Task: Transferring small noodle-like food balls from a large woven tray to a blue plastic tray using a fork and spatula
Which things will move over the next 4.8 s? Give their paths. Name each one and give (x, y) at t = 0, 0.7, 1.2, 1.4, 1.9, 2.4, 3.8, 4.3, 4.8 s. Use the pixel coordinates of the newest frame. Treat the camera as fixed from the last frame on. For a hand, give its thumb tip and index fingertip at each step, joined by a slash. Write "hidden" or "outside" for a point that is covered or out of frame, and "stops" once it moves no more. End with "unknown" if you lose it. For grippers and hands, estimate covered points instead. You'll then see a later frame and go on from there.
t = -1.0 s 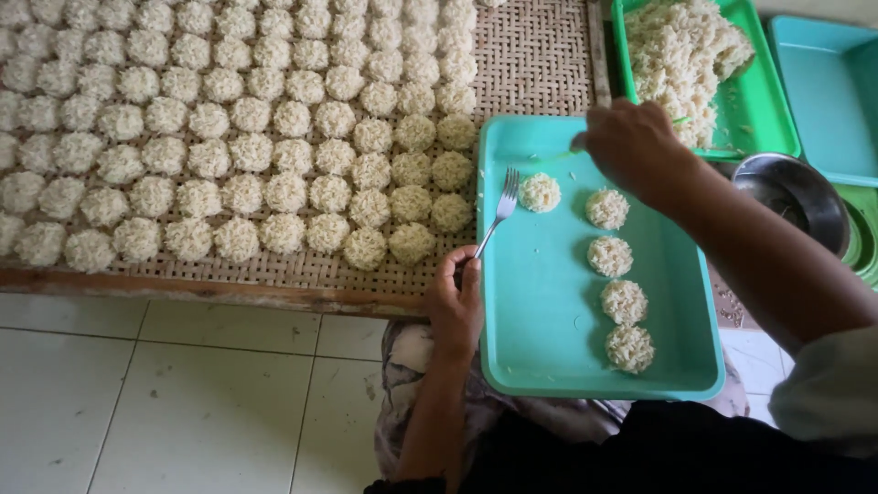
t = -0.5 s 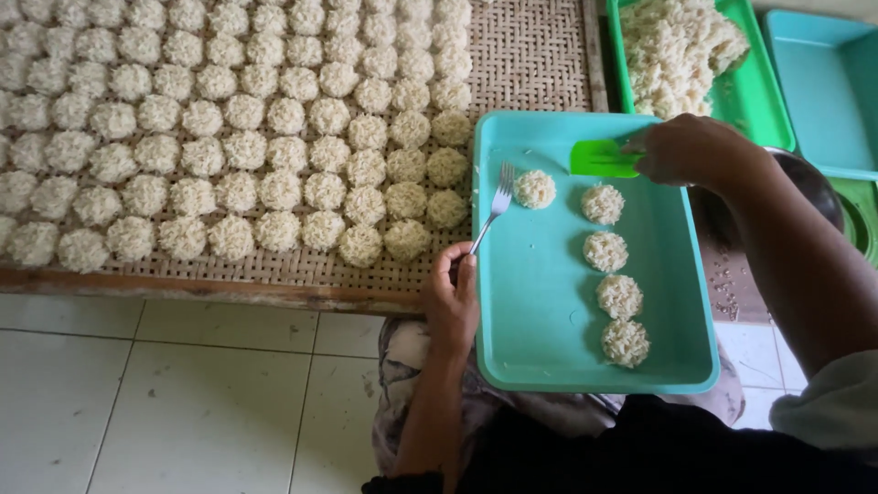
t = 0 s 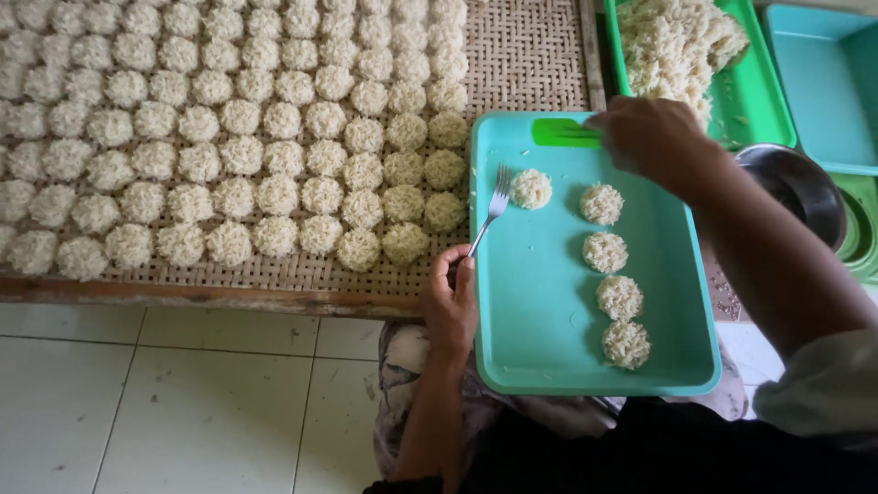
green plastic spatula: (579, 133) (576, 184) (579, 156) (574, 136) (572, 139) (568, 139) (557, 161) (569, 186) (550, 195)
right hand: (612, 131)/(589, 119) (632, 185)/(595, 179) (626, 157)/(600, 151) (606, 144)/(601, 139) (605, 137)/(588, 127) (603, 133)/(581, 130) (607, 159)/(568, 156) (610, 182)/(572, 168) (596, 196)/(571, 185)

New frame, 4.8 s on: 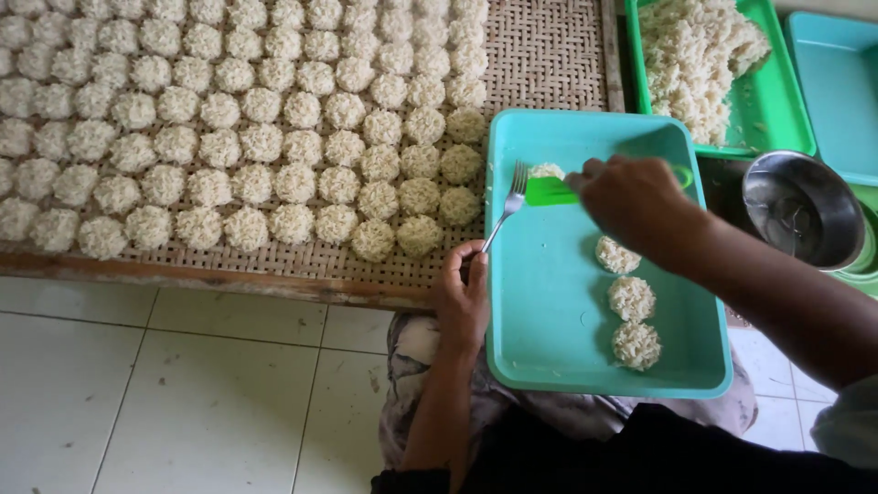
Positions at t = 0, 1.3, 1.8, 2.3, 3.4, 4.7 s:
green plastic spatula: (565, 191) (614, 172) (555, 164) (633, 151) (596, 127) outside
metal fork: (509, 207) (511, 208) (511, 211) (507, 210) (499, 212) (483, 230)
noodle-like food ball: (546, 178) (546, 178) (546, 178) (546, 178) (550, 121) (506, 11)
left hand: (481, 259)/(483, 249) (484, 262)/(484, 253) (483, 263)/(483, 254) (480, 265)/(481, 254) (475, 263)/(477, 253) (461, 282)/(459, 272)
right hand: (612, 193)/(587, 181) (662, 181)/(646, 165) (596, 149)/(576, 151) (662, 147)/(648, 145) (610, 115)/(593, 119) outside

